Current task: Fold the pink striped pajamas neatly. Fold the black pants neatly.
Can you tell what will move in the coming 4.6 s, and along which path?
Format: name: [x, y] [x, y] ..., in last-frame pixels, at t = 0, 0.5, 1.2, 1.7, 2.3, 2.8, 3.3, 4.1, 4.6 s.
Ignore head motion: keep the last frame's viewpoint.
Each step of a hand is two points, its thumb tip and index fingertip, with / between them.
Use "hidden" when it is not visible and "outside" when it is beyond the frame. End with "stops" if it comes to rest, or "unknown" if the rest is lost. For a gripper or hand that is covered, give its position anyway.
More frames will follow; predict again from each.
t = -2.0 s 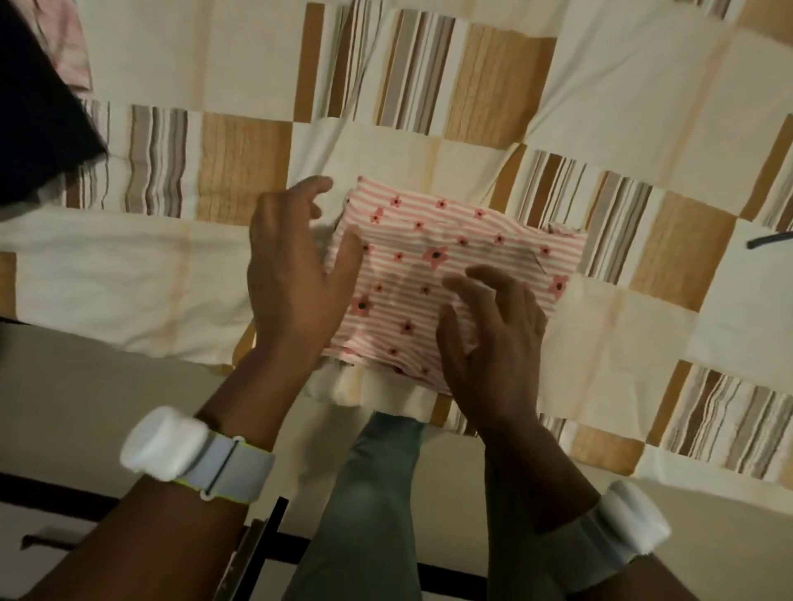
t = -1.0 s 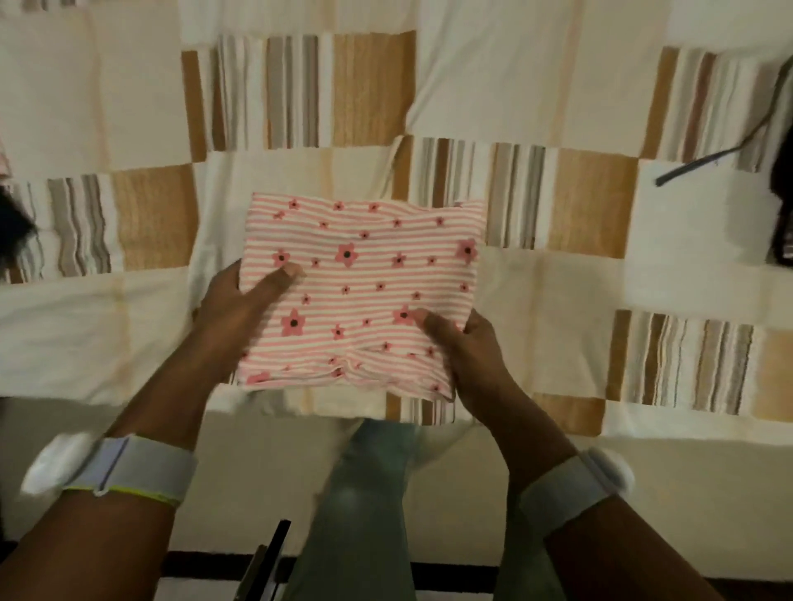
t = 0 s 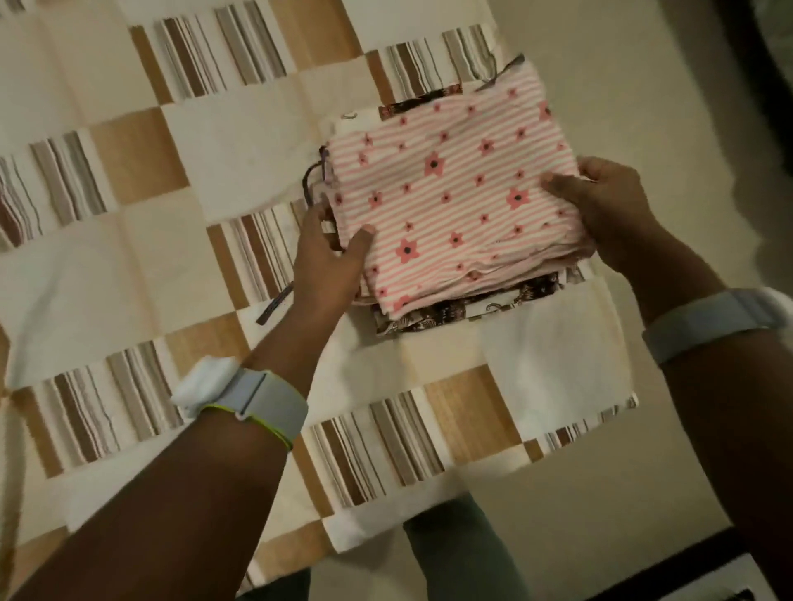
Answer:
pink striped floral pajamas: [456, 196] [433, 195] stops
left hand: [373, 216]/[338, 198] [441, 248]/[385, 146] [153, 502]/[112, 447] outside unknown
right hand: [547, 180]/[553, 169] [448, 200]/[478, 123] [224, 498]/[217, 438] outside unknown

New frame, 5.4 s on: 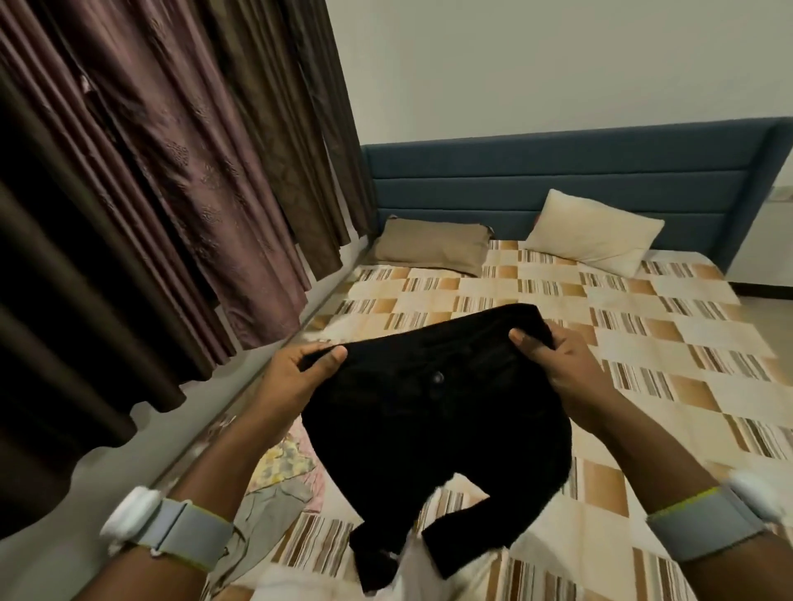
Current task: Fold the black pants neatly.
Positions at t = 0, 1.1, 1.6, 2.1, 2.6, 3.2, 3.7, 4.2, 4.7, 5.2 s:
black pants: [440, 427] [393, 457] [356, 457] outside outside outside [455, 580] [462, 580] [470, 562] [462, 556]
left hand: [348, 345]/[351, 347] [418, 354]/[423, 352] [284, 378]/[287, 386] [500, 512]/[504, 506] [471, 588]/[476, 579] [404, 577]/[420, 570] [374, 501]/[378, 497] [384, 502]/[377, 500] [388, 493]/[385, 504] [376, 523]/[380, 526]
right hand: [515, 329]/[501, 326] [365, 577]/[392, 485] [429, 535]/[423, 528] outside outside outside [519, 527]/[518, 526] [524, 529]/[530, 538] [514, 505]/[510, 490] outside/[429, 585]

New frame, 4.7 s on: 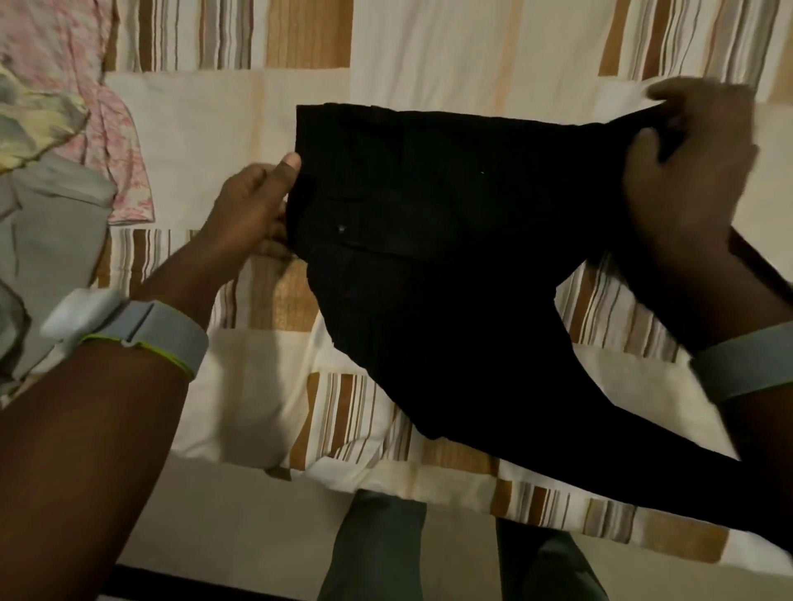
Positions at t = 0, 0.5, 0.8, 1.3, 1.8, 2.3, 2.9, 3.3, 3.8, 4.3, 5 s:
black pants: [508, 266] [500, 268] [497, 270] [518, 269] [587, 297] outside [740, 233] [760, 328] outside [620, 297] [575, 276]
left hand: [299, 157]/[301, 183] [283, 236]/[297, 237] [325, 320]/[289, 293] [458, 330]/[453, 272] [704, 352]/[740, 298] outside outside outside outside outside outside
right hand: [649, 134]/[649, 91] [397, 404]/[424, 315] [426, 381]/[431, 329] [426, 393]/[431, 335] outside outside outside outside outside outside outside

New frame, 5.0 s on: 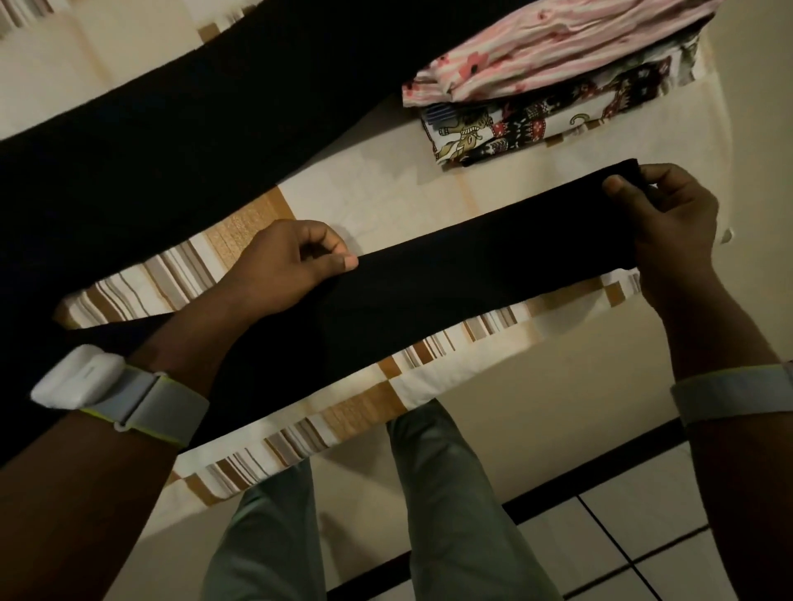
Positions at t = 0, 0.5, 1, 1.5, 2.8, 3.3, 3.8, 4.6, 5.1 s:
black pants: [35, 304] [29, 324] [29, 324] [52, 332] outside outside [91, 376] [187, 362] [97, 401]
left hand: [353, 258]/[348, 261] [386, 313]/[374, 252] [214, 323]/[190, 286] outside [141, 320]/[138, 277] [179, 158]/[112, 91] [45, 252]/[21, 225] [146, 442]/[128, 415] outside
right hand: [611, 177]/[619, 175] [523, 214]/[577, 161] [373, 283]/[379, 229] [223, 450]/[190, 420] [303, 301]/[307, 299] [261, 23]/outside [275, 73]/[273, 48] [452, 272]/[466, 262] [180, 390]/[213, 374]

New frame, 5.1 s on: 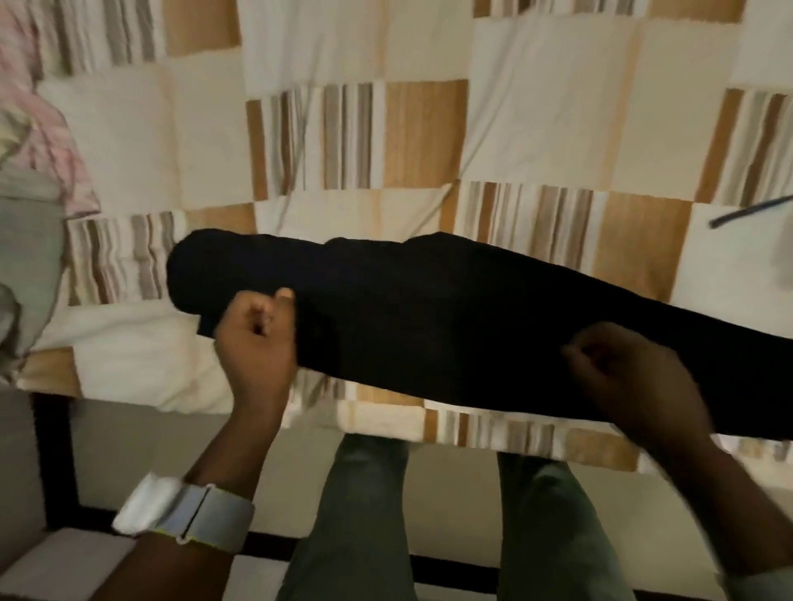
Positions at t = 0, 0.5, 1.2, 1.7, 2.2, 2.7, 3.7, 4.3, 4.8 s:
black pants: [471, 322] [441, 310] [455, 324] [501, 331] [501, 331] [501, 331] [573, 349] [463, 331] [463, 331]
left hand: [283, 294]/[283, 318] [215, 314]/[270, 321] [191, 305]/[208, 295] [244, 282]/[216, 249] [469, 318]/[412, 234] [682, 396]/[718, 325] [743, 443]/[741, 423] [595, 401]/[589, 324] [438, 407]/[434, 356]
right hand: [559, 359]/[564, 356] [300, 330]/[296, 267] [281, 376]/[275, 316] [384, 317]/[396, 268] [597, 296]/[612, 286] outside outside [686, 375]/[717, 325] [495, 336]/[507, 284]

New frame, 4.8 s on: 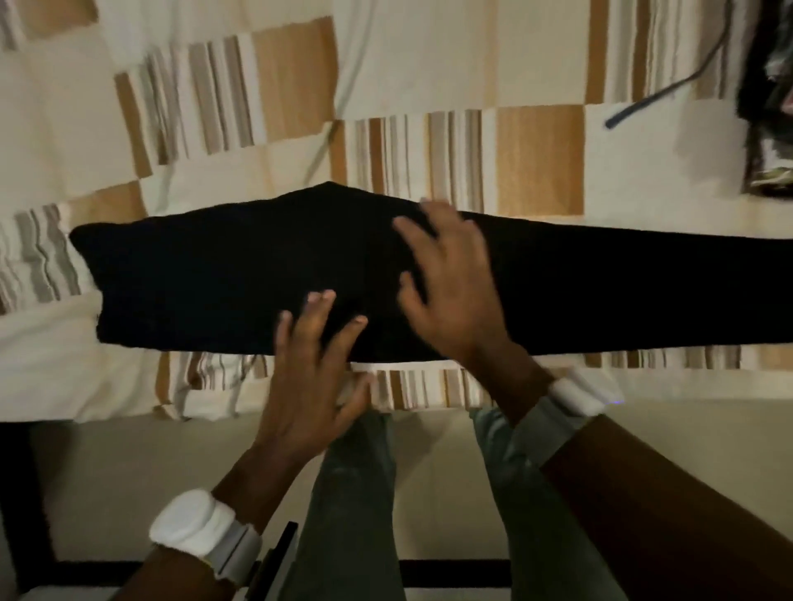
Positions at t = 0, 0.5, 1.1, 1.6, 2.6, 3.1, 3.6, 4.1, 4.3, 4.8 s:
black pants: [378, 275] [378, 275] [378, 275] [378, 275] [445, 278] [349, 246] [328, 263] [328, 263] [325, 270] [237, 258]
left hand: [366, 366]/[351, 310] [260, 351]/[244, 316] [230, 289]/[194, 231] [571, 332]/[593, 263] [641, 260]/[667, 294] [373, 274]/[386, 252] [367, 323]/[360, 283] [408, 332]/[397, 275] [406, 333]/[394, 276] [270, 274]/[338, 256]
right hand: [407, 274]/[408, 215] [277, 179]/[305, 119] [306, 237]/[325, 178] [663, 306]/[704, 262] [629, 327]/[643, 298] [515, 297]/[511, 276] [399, 319]/[403, 281] [567, 265]/[621, 223] [572, 280]/[592, 267] [305, 275]/[250, 288]

